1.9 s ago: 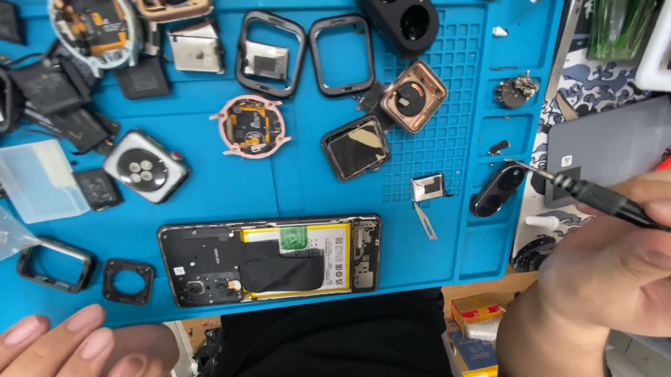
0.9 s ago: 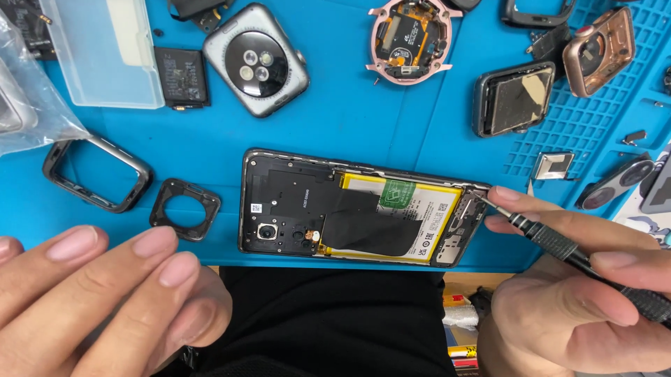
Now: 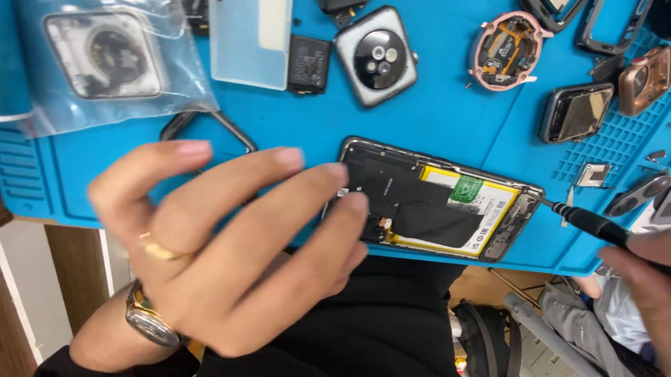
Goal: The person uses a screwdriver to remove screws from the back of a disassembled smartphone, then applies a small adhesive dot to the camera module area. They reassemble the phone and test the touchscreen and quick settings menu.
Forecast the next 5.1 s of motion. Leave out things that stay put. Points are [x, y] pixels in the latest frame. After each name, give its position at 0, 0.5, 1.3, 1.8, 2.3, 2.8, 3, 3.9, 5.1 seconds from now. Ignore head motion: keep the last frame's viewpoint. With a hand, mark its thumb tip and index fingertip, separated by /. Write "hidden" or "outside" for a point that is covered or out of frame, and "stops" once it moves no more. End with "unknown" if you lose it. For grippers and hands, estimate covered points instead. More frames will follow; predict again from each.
black precision screwdriver: [606, 230] [599, 208] outside outside outside outside outside outside outside
left hand: [349, 231]/[352, 209] [422, 220]/[401, 209] [392, 273]/[427, 242] [389, 261]/[392, 232] [378, 270]/[407, 233] [391, 272]/[417, 240] [382, 275]/[415, 239] [309, 210]/[301, 178] [366, 274]/[427, 219]
right hand: [613, 267]/[619, 233] [578, 270]/[576, 215] outside outside outside outside outside outside outside

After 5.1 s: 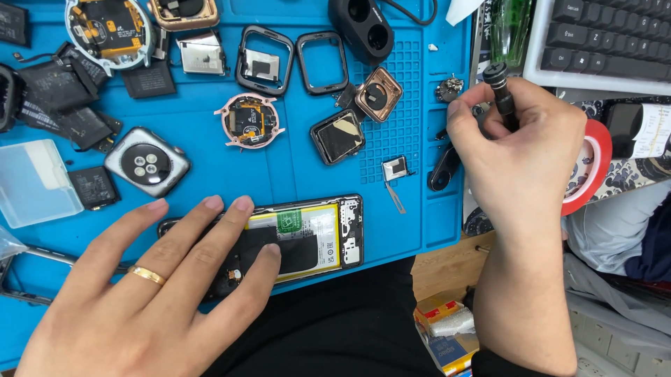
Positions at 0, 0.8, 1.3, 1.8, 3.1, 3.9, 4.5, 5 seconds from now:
black precision screwdriver: [503, 99] [484, 109] [484, 100] hidden [552, 153] [539, 154] [556, 155] [543, 174]
opened smartphone with exposed battery: [264, 244] [284, 229] [272, 189] [273, 202] [268, 239] stops
left hand: [252, 317]/[266, 257] [226, 257]/[227, 258] [211, 225]/[204, 224] [225, 237]/[208, 232] [276, 298]/[273, 258] [290, 291]/[279, 263] [296, 290]/[284, 265] [300, 303]/[288, 263]
right hand: [462, 96]/[477, 132] [465, 103]/[456, 89] [459, 102]/[457, 86] unknown

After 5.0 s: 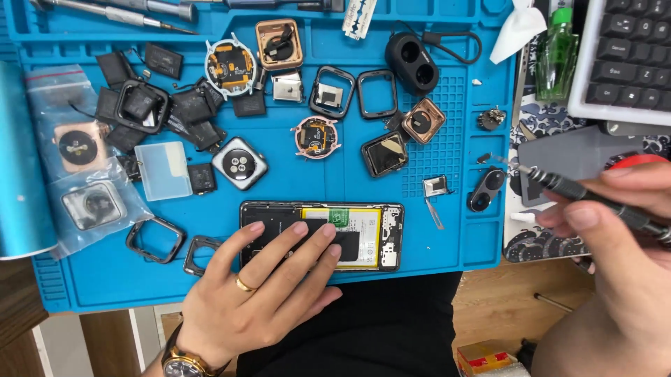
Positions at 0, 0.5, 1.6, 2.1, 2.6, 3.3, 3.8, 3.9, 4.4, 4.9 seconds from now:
black precision screwdriver: [592, 199] [558, 168] [600, 164] [596, 122] [632, 148] [599, 160] [492, 229] [486, 229] [475, 225] [448, 245]
left hand: [343, 290]/[336, 251] [335, 293]/[338, 250] [341, 287]/[341, 250] [342, 286]/[342, 248] [344, 284]/[342, 247] [346, 281]/[343, 244] [344, 271]/[331, 239] [342, 273]/[329, 240] [338, 272]/[326, 241] [335, 273]/[324, 240]
right hand: [584, 205]/[608, 179] [549, 160]/[556, 154] [587, 147]/[599, 150] [558, 118]/[561, 106] [608, 140]/[605, 135] [580, 152]/[580, 149] [481, 228]/[487, 223] [474, 226]/[481, 223] [453, 226]/[467, 215] [455, 282]/[470, 250]

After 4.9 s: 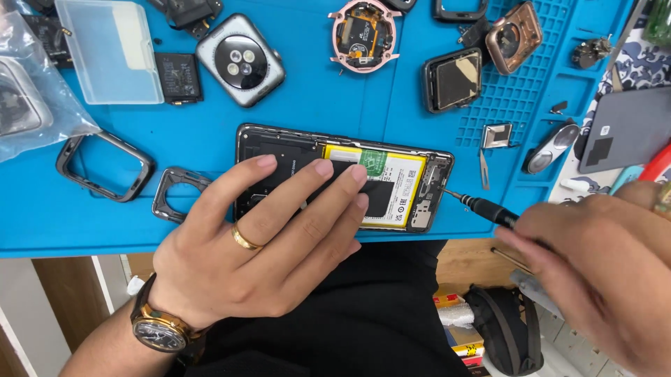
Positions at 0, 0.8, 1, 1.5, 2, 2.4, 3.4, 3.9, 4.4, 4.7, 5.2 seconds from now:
black precision screwdriver: [503, 218] [473, 208] [599, 288] [587, 231] [571, 246] [537, 233] [508, 233] [477, 268] outside outside outside
left hand: [367, 241]/[360, 200] [365, 263]/[370, 222] [366, 265]/[372, 223] [370, 257]/[374, 224] [373, 253]/[377, 222] [369, 256]/[368, 224] [354, 269]/[347, 236] [355, 286]/[362, 245] [332, 283]/[357, 233] [320, 265]/[345, 235] [338, 277]/[358, 237]
right hand: [506, 262]/[531, 227] [478, 263]/[508, 205] [533, 277]/[548, 238] [566, 227]/[561, 214] [556, 241]/[547, 219] [513, 233]/[507, 215] [519, 286]/[497, 227] [429, 287]/[487, 258] outside outside outside

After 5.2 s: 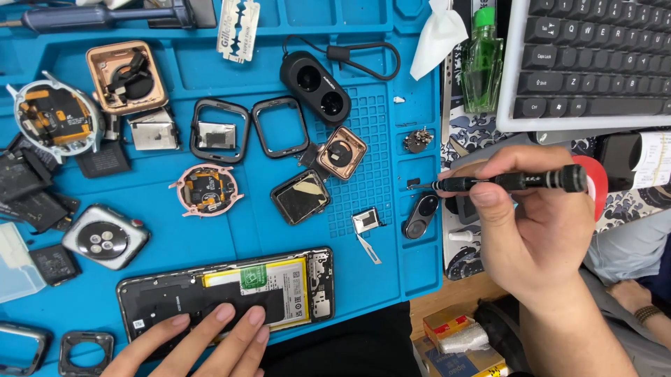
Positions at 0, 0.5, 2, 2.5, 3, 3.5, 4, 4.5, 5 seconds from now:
black precision screwdriver: [508, 182] [441, 370] outside outside [379, 327] [414, 321] [414, 313] [448, 284] [507, 234]
left hand: [259, 376]/[270, 333] outside/[302, 364] outside/[248, 331] [257, 365]/[241, 334] [241, 371]/[232, 331] [242, 369]/[236, 338] [263, 353]/[241, 336] [269, 374]/[258, 340] [295, 367]/[269, 337]
right hand: [484, 185]/[490, 172] outside/[460, 328] [309, 376]/[352, 342] [314, 364]/[342, 353] [387, 361]/[394, 346] [420, 372]/[421, 305] [409, 363]/[461, 331] unknown

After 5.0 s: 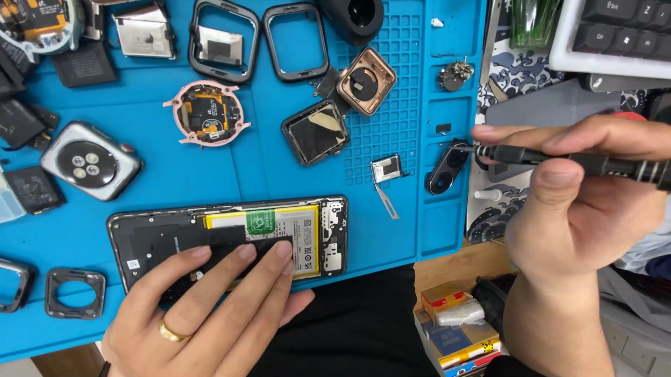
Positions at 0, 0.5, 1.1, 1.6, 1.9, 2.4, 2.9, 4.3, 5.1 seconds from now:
black precision screwdriver: [571, 162] [559, 142] [550, 150] [547, 158] [513, 211] [429, 250] [412, 250] [456, 254] hidden
left hand: [313, 307]/[287, 274] [315, 301]/[296, 270] [313, 301]/[295, 266] [313, 301]/[292, 268] [312, 303]/[288, 278] [293, 301]/[271, 286] [287, 300]/[267, 282] [277, 318]/[252, 282] [305, 311]/[287, 280]
right hand: [558, 160]/[557, 147] [546, 132]/[552, 128] [540, 144]/[547, 137] [542, 154]/[545, 144] [532, 221]/[535, 199] [408, 260]/[429, 227] [388, 261]/[419, 227] [471, 310]/[480, 241] [639, 158]/[590, 172]

